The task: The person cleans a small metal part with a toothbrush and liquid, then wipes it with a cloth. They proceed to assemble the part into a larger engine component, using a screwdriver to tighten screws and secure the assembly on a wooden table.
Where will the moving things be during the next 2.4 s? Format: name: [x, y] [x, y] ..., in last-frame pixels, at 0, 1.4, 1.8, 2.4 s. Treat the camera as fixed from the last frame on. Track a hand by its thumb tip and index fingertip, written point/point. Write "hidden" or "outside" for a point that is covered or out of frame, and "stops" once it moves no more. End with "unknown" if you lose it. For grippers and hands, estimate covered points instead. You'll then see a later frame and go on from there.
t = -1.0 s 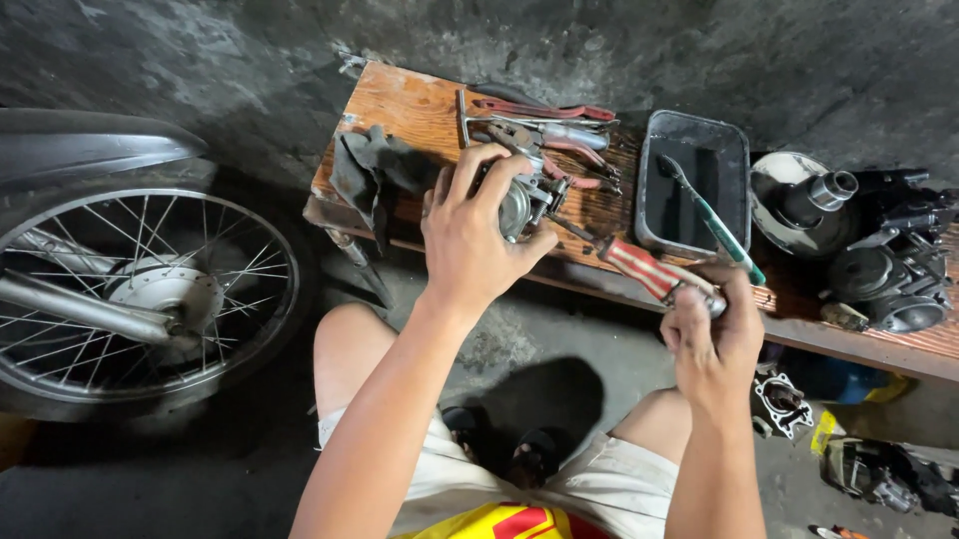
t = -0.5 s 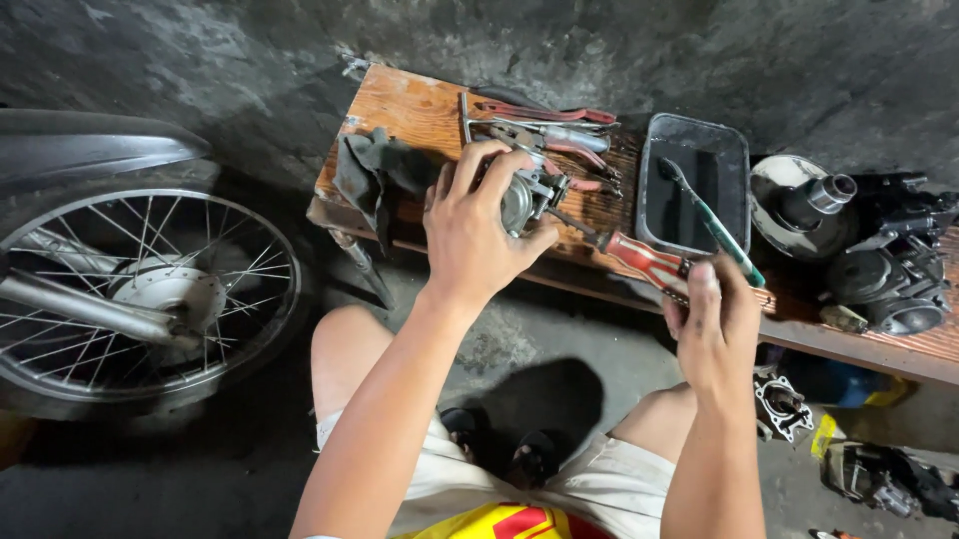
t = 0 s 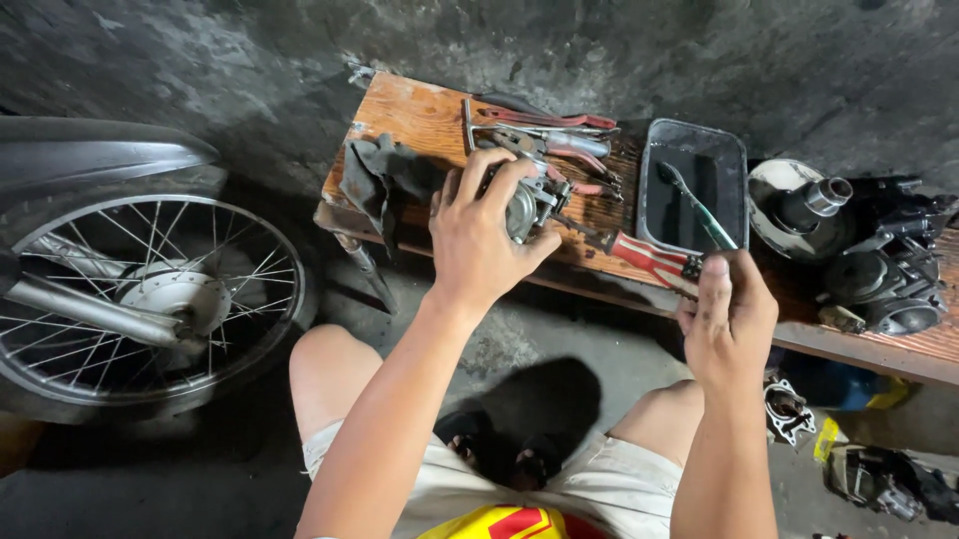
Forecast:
metal carburetor: [529, 207] [528, 199] [526, 198] [527, 184]
right hand: [726, 261]/[698, 264] [711, 257]/[675, 299] [725, 257]/[688, 285] [696, 249]/[673, 266]

